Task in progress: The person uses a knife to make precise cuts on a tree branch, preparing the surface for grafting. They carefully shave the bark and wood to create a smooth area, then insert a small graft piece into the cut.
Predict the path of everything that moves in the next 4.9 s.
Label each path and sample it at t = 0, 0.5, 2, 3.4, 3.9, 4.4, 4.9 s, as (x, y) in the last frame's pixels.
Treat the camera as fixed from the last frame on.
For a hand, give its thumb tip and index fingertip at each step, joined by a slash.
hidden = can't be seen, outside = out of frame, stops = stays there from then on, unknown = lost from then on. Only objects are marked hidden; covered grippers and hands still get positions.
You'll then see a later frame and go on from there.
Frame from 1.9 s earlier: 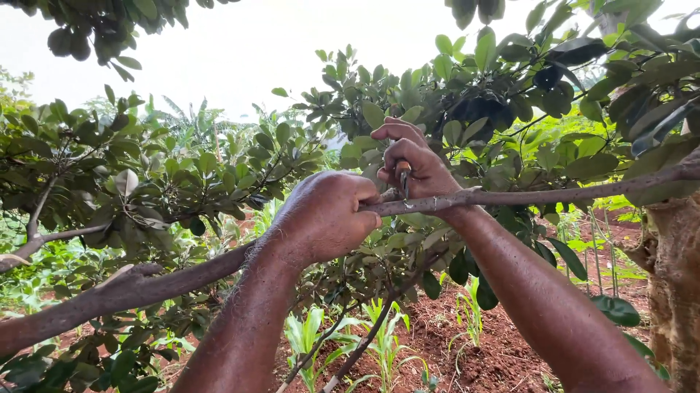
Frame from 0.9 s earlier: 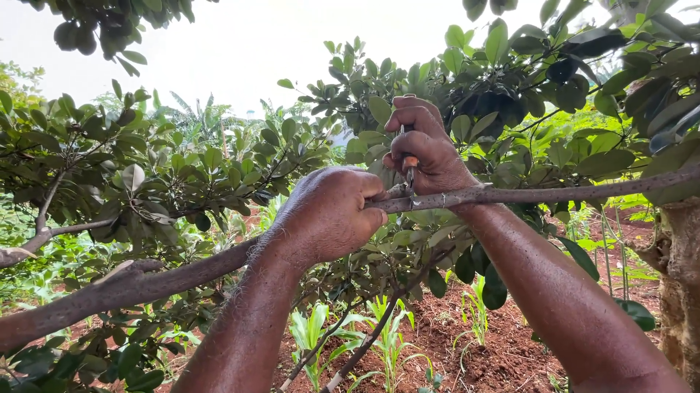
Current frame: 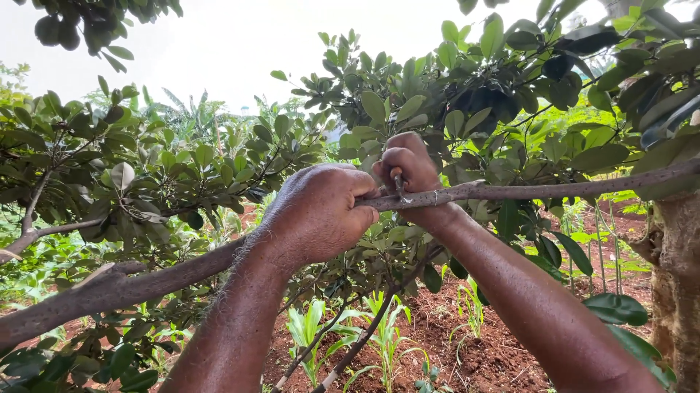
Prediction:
orange and black utility knife: (397, 178) (392, 178) (398, 177) (397, 189) (399, 187) (406, 192) (420, 231)
left hand: (368, 206)/(373, 213) (372, 203)/(378, 206) (372, 208)/(383, 206) (377, 206)/(389, 198) (379, 204)/(389, 198) (383, 202)/(394, 198) (387, 204)/(397, 204)
right hand: (373, 161)/(385, 166) (375, 159)/(372, 158) (366, 160)/(380, 172) (376, 191)/(381, 200) (375, 192)/(382, 199) (383, 205)/(378, 213) (386, 213)/(390, 235)

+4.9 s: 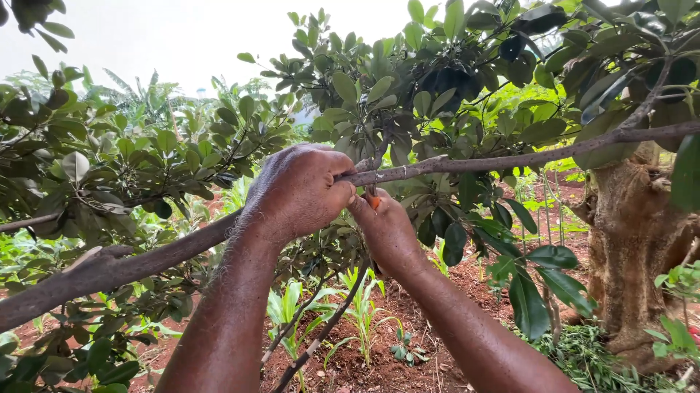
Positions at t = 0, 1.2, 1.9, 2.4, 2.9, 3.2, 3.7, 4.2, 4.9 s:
orange and black utility knife: (374, 202) (390, 262) (439, 215) (423, 212) (410, 219) (412, 216) (392, 138) (374, 139) (382, 339)
left hand: (344, 181)/(354, 181) (317, 183)/(332, 177) (330, 184)/(340, 184) (318, 187)/(336, 184) (315, 191)/(336, 186) (317, 192)/(337, 185) (329, 188)/(338, 186) (324, 183)/(341, 183) (312, 184)/(329, 189)
right hand: (345, 188)/(350, 208) (349, 235)/(356, 246) (403, 214)/(403, 192) (386, 212)/(395, 184) (377, 212)/(386, 189) (379, 213)/(390, 195) (367, 172)/(379, 169) (351, 169)/(370, 168) (377, 359)/(385, 310)

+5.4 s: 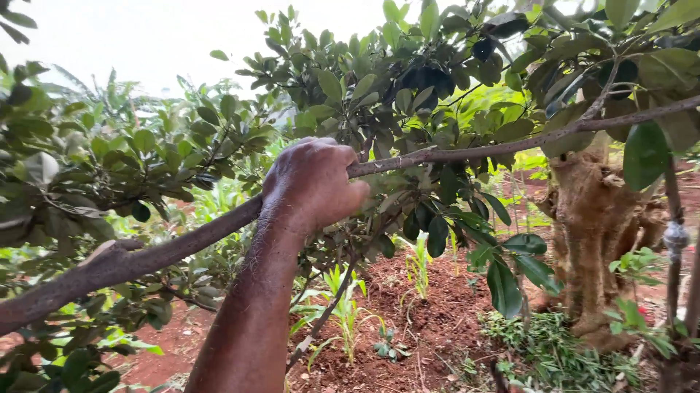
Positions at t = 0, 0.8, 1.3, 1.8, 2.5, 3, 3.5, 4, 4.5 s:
orange and black utility knife: (406, 272) (437, 186) (431, 180) (430, 181) (429, 181) (435, 182) (457, 183) (463, 184) (464, 187)
left hand: (358, 184)/(349, 174) (392, 196)/(335, 182) (390, 190)/(336, 176) (390, 186)/(338, 175) (390, 181)/(342, 173) (396, 177)/(344, 174) (412, 179)/(344, 176) (413, 181)/(340, 180) (414, 183)/(339, 181)

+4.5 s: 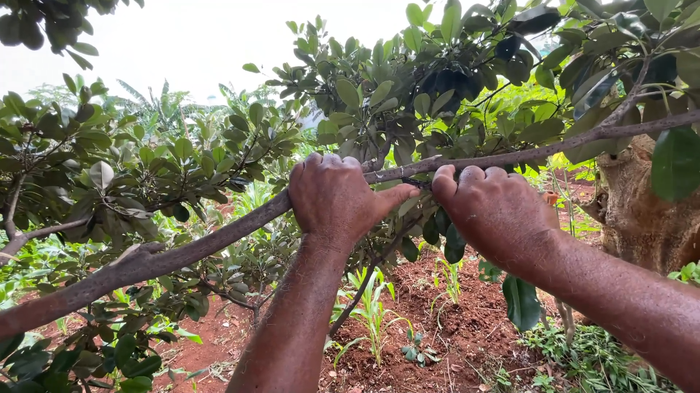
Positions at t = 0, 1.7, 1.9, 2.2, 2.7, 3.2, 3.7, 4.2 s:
orange and black utility knife: (476, 193) hidden (532, 367) (456, 225) (442, 209) stops
left hand: (421, 190)/(351, 187) (374, 191)/(370, 178) (370, 208)/(355, 157) (397, 217)/(350, 175) (404, 203)/(345, 172) (405, 198)/(347, 176) stops

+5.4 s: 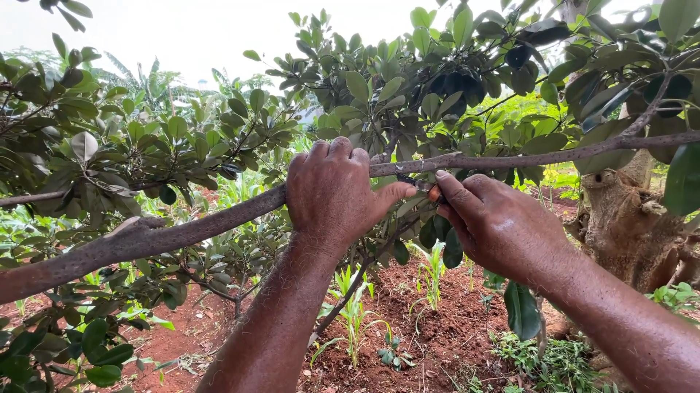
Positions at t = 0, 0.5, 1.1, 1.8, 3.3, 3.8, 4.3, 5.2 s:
orange and black utility knife: (450, 201) (456, 203) (439, 211) (456, 196) hidden hidden (565, 324) (481, 173)
left hand: (418, 187)/(358, 170) (423, 189)/(358, 167) (419, 192)/(355, 166) (402, 192)/(357, 172) (397, 151)/(397, 160) (397, 144)/(394, 156) (411, 143)/(396, 158) (386, 149)/(391, 159)
right hand: (443, 212)/(440, 175) (448, 212)/(448, 175) (431, 217)/(440, 183) (446, 198)/(442, 172) unknown

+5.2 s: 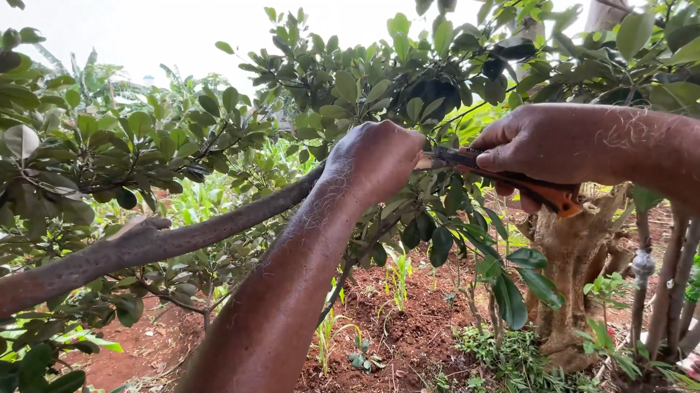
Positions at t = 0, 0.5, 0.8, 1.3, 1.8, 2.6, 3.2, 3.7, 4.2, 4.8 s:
orange and black utility knife: (510, 179) (506, 184) (508, 180) (497, 123) (514, 253) (500, 143) (470, 251) (419, 164) stops
left hand: (399, 154)/(403, 164) (417, 162)/(406, 161) (426, 166)/(412, 163) (395, 147)/(406, 149) (412, 160)/(418, 162) (410, 172)/(417, 171) (408, 176)/(426, 153) (426, 173)/(429, 155) (429, 175)/(436, 157) (428, 176)/(436, 158)
right hand: (479, 160)/(485, 184) (482, 165)/(477, 185) (477, 163)/(494, 187) (478, 130)/(497, 136) (517, 247)/(503, 242) (513, 150)/(492, 141) (456, 256)/(447, 237) (397, 181)/(389, 172) stops

